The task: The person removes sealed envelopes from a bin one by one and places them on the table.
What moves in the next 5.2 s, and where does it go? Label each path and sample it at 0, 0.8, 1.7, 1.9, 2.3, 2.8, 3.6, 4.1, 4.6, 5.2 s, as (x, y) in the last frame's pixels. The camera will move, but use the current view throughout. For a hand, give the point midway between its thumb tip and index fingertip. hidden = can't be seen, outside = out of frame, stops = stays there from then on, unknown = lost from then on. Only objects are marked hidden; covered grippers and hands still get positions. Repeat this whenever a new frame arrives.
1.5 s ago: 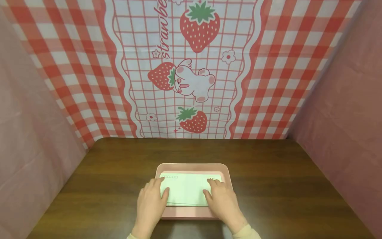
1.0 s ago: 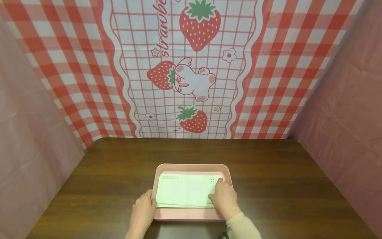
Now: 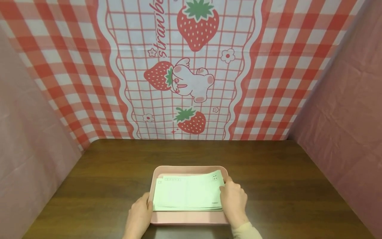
pale green envelope: (192, 191) (196, 192) (218, 151) (208, 152) (194, 155) (190, 157) stops
pale green envelope: hidden (188, 192) (188, 192) (188, 192) (188, 192) (188, 192) (187, 193) (187, 193) (191, 190) (208, 173)
right hand: (227, 183) (229, 176) (249, 149) (237, 149) (221, 151) (215, 160) (214, 188) (217, 178) (224, 177) (238, 159)

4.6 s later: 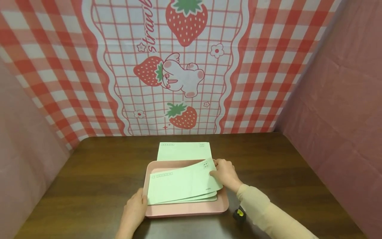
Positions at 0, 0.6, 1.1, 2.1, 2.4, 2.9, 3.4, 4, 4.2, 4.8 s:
pale green envelope: (184, 183) (201, 166) (233, 144) (232, 149) (235, 152) stops
pale green envelope: hidden (181, 186) (181, 186) (181, 186) (181, 186) (181, 186) (180, 187) (180, 187) (179, 186) (208, 164)
right hand: (215, 169) (229, 152) (262, 138) (261, 137) (232, 150) (212, 173) (206, 181) (206, 176) (207, 172) (237, 155)

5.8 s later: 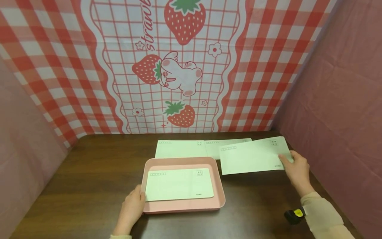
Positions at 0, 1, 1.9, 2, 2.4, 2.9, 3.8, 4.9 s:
pale green envelope: (254, 157) (243, 170) (243, 170) (244, 171) (250, 172) stops
right hand: (286, 153) (269, 166) (268, 165) (265, 163) (227, 163) (208, 179) (207, 173) (212, 169)

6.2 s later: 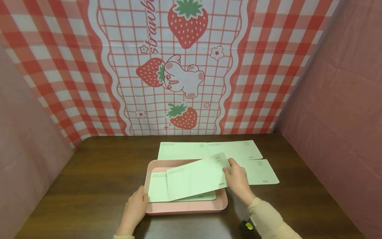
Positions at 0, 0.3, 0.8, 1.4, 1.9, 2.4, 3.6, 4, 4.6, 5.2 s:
pale green envelope: (198, 178) (206, 176) (222, 173) (235, 172) (248, 177) (262, 184) (260, 200) stops
right hand: (228, 164) (236, 162) (255, 162) (267, 166) (279, 170) (294, 177) (291, 189) (289, 190) unknown

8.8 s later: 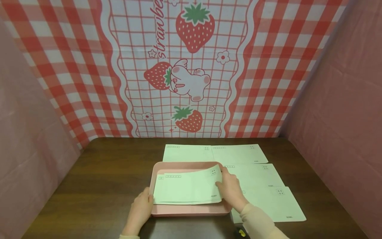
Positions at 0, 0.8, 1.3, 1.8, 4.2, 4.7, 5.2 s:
pale green envelope: (192, 187) (205, 184) (226, 188) (246, 194) hidden hidden (268, 231)
right hand: (222, 172) (236, 171) (260, 175) (280, 185) unknown

